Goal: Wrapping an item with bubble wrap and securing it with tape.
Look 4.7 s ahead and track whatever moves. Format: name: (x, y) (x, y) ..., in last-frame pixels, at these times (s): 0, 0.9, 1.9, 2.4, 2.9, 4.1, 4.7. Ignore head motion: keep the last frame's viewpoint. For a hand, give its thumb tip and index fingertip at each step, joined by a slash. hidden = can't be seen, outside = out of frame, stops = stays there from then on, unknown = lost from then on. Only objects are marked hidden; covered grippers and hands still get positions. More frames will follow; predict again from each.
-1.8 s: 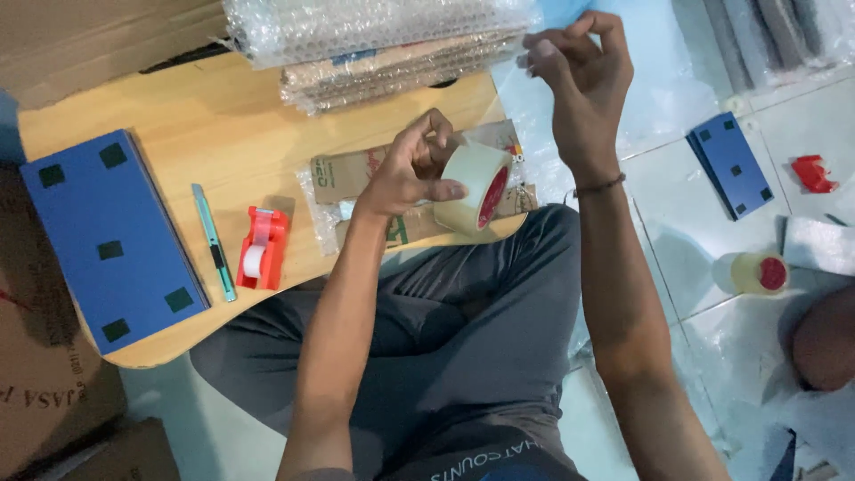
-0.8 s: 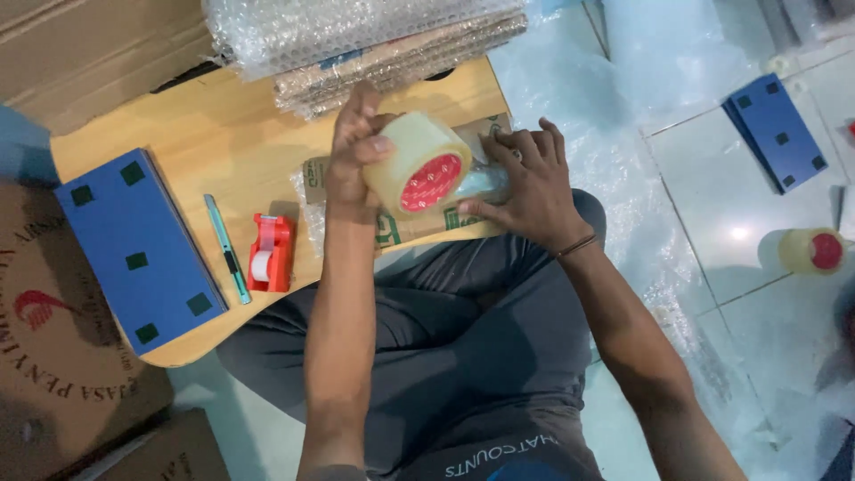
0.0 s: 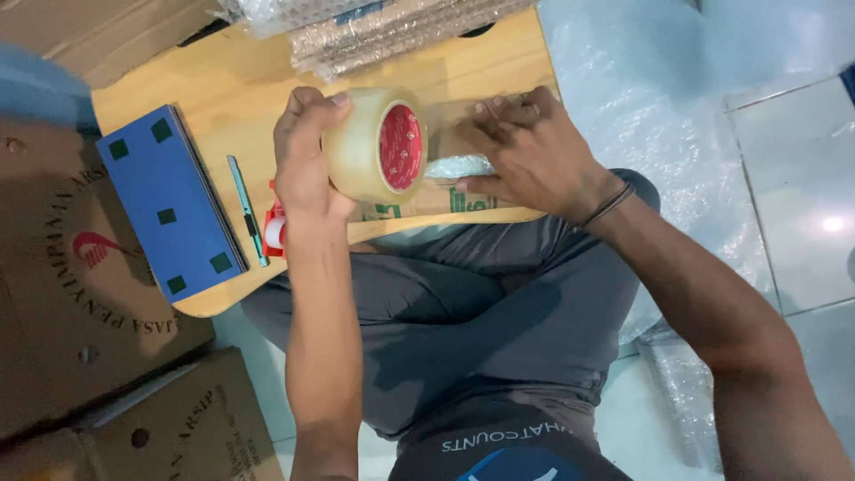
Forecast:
clear packing tape roll with red core: (378, 144) (400, 150) (400, 204) (397, 221) (399, 223) (379, 218) (390, 235)
cardboard and bubble wrap package: (427, 167) (427, 167) (423, 165) (415, 162) (415, 163) (407, 155) (405, 157)
left hand: (332, 107)/(318, 114) (367, 112)/(350, 134) (389, 176)/(376, 159) (384, 193)/(381, 172) (384, 197)/(383, 177) (395, 217)/(359, 190) (402, 224)/(378, 217)
right hand: (460, 186)/(466, 121) (452, 197)/(445, 76) (457, 184)/(455, 117) (458, 181)/(449, 122) (394, 133)/(453, 121) (398, 120)/(408, 105) (399, 121)/(402, 111)

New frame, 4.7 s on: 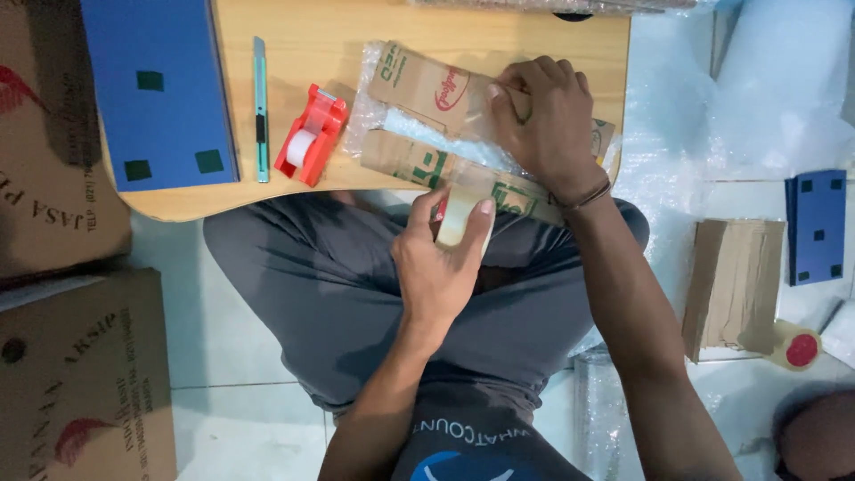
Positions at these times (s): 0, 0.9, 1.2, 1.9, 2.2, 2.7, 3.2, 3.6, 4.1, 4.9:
clear packing tape roll with red core: (464, 218) (455, 228) (457, 233) (455, 229) (460, 228) (460, 229) (461, 234) (475, 234) (477, 234) (484, 233)
cardboard and bubble wrap package: (481, 134) (483, 140) (485, 144) (484, 139) (491, 138) (488, 137) (506, 153) stops
teal utility knife: (261, 110) (261, 110) (261, 110) (261, 110) (261, 110) (261, 110) (261, 110) (261, 110) (261, 110) (256, 63)
left hand: (488, 211)/(452, 192) (472, 216)/(450, 211) (472, 226)/(445, 206) (475, 224)/(448, 205) (480, 224)/(455, 203) (478, 225)/(454, 202) (479, 231)/(456, 205) (488, 226)/(463, 196) (477, 238)/(450, 205) (263, 91)/(256, 74)
right hand: (497, 93)/(504, 84) (466, 170)/(486, 82) (477, 217)/(490, 91) (485, 134)/(502, 82) (466, 157)/(461, 86) (469, 131)/(479, 67) (515, 183)/(512, 167) (495, 254)/(499, 229) (497, 227)/(505, 216) (484, 237)/(510, 215)

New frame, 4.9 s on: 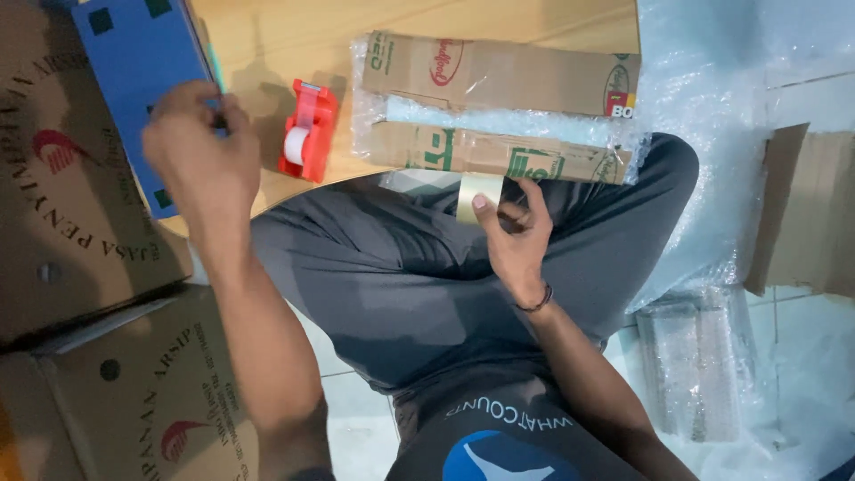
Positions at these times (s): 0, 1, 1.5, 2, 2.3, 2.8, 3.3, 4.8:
clear packing tape roll with red core: (482, 199) (480, 207) (473, 216) (470, 229) (469, 232) (469, 233) (468, 231) (475, 244)
teal utility knife: (218, 83) (492, 160) (488, 165) (467, 181) (450, 204) (391, 200) (417, 208) (456, 180)
left hand: (228, 107)/(217, 92) (482, 154)/(506, 138) (474, 159)/(502, 138) (446, 197)/(464, 165) (456, 208)/(460, 198) (390, 197)/(386, 201) (426, 205)/(425, 206) (476, 157)/(473, 147)
right hand: (482, 203)/(507, 175) (477, 207)/(497, 173) (467, 213)/(463, 194) (464, 224)/(460, 206) (461, 219)/(463, 203) (465, 221)/(463, 205) (464, 220)/(461, 206) (470, 241)/(466, 221)

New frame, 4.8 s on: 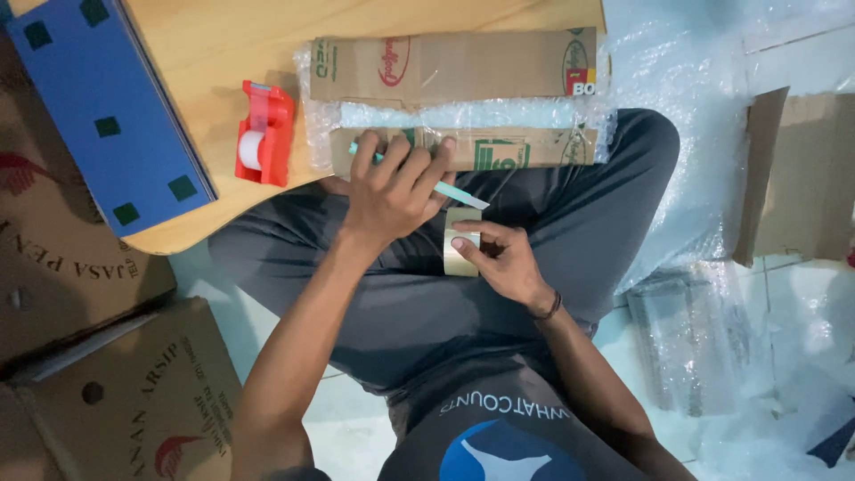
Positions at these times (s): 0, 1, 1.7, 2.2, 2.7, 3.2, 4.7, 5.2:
clear packing tape roll with red core: (464, 243) (468, 247) (464, 254) (457, 256) (455, 262) (448, 253) (482, 229) (489, 181)
teal utility knife: (430, 183) (372, 147) (179, 58) (184, 66) stops
left hand: (450, 158)/(446, 148) (398, 165)/(356, 104) (175, 93)/(153, 44) (472, 279)/(467, 276) (492, 293)/(437, 306) (483, 284)/(432, 292) (502, 264)/(461, 255) (535, 203)/(484, 170)
right hand: (458, 241)/(452, 221) (468, 248)/(464, 229) (464, 260)/(461, 234) (463, 269)/(458, 236) (502, 265)/(514, 191) (488, 248)/(486, 225) (605, 196)/(591, 209) (607, 139)/(593, 149)

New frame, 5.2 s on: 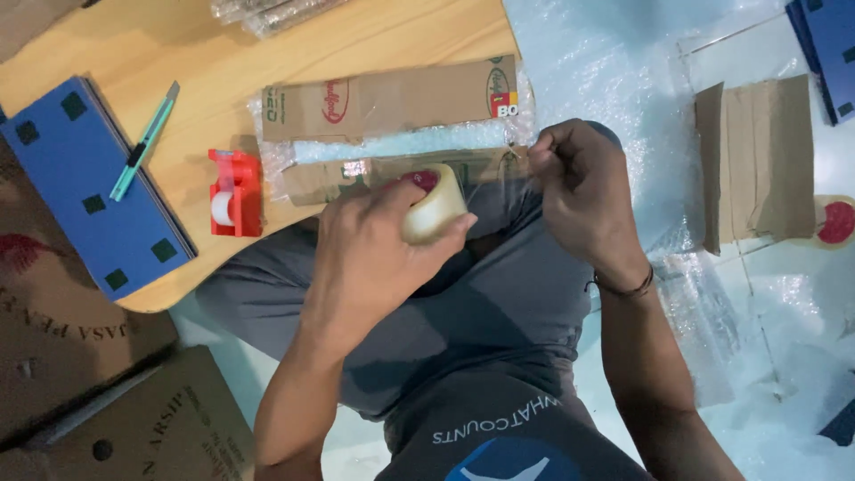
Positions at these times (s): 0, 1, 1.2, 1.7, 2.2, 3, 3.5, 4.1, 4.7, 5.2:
clear packing tape roll with red core: (430, 204) (414, 170) (424, 180) (420, 286) (335, 201) (311, 184) (309, 189) (360, 294) (344, 240) (316, 183)
left hand: (474, 220)/(425, 195) (453, 169)/(392, 159) (451, 213)/(425, 188) (437, 343)/(403, 307) (369, 194)/(333, 180) (352, 202)/(308, 160) (347, 166)/(275, 142) (358, 357)/(330, 321) (362, 250)/(337, 226) (351, 168)/(303, 185)
right hand: (544, 147)/(534, 158) (561, 129)/(560, 127) (603, 141)/(612, 144) (620, 226)/(616, 218) (598, 146)/(600, 135) (619, 140)/(613, 136) (611, 145)/(613, 144) (704, 172)/(714, 180) (632, 162)/(635, 161) (597, 117)/(587, 115)

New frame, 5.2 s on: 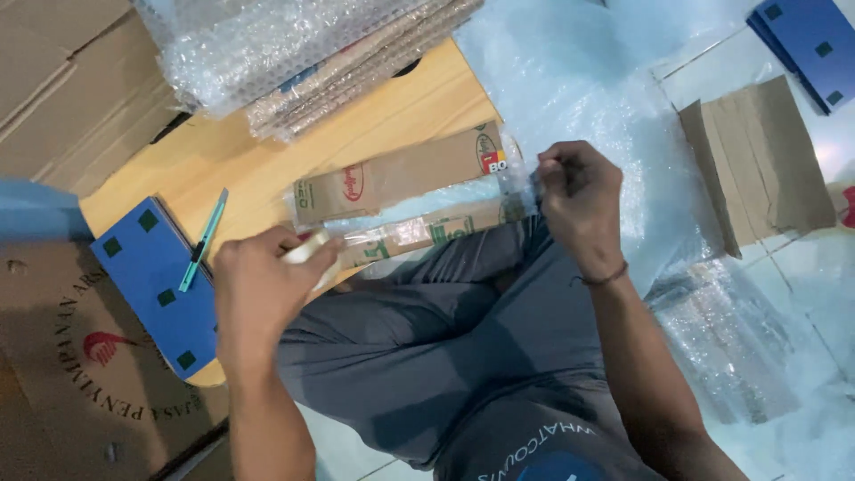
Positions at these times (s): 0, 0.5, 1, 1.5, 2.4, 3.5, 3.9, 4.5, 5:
clear packing tape roll with red core: (311, 259) (309, 241) (312, 239) (313, 237) hidden hidden (258, 237) (278, 242) (299, 249)
cardboard and bubble wrap package: (407, 195) (407, 195) (407, 195) (407, 195) (407, 198) (411, 186) (400, 185) (410, 173) (408, 183)
small red tape dispenser: hidden hidden hidden hidden hidden (218, 282) (216, 284) (188, 299) (188, 299)
left hand: (339, 243)/(301, 263) (329, 225)/(290, 260) (327, 224)/(297, 252) (326, 226)/(298, 246) (323, 231)/(287, 224) (328, 208)/(296, 211) (320, 211)/(301, 205) (312, 202)/(268, 213) (292, 227)/(285, 213)
right hand: (550, 161)/(540, 162) (533, 163)/(524, 159) (532, 158)/(518, 152) (527, 165)/(556, 139) (388, 208)/(400, 147) (386, 202)/(402, 136) (372, 203)/(380, 134) (332, 228)/(327, 171) (325, 219)/(320, 175)

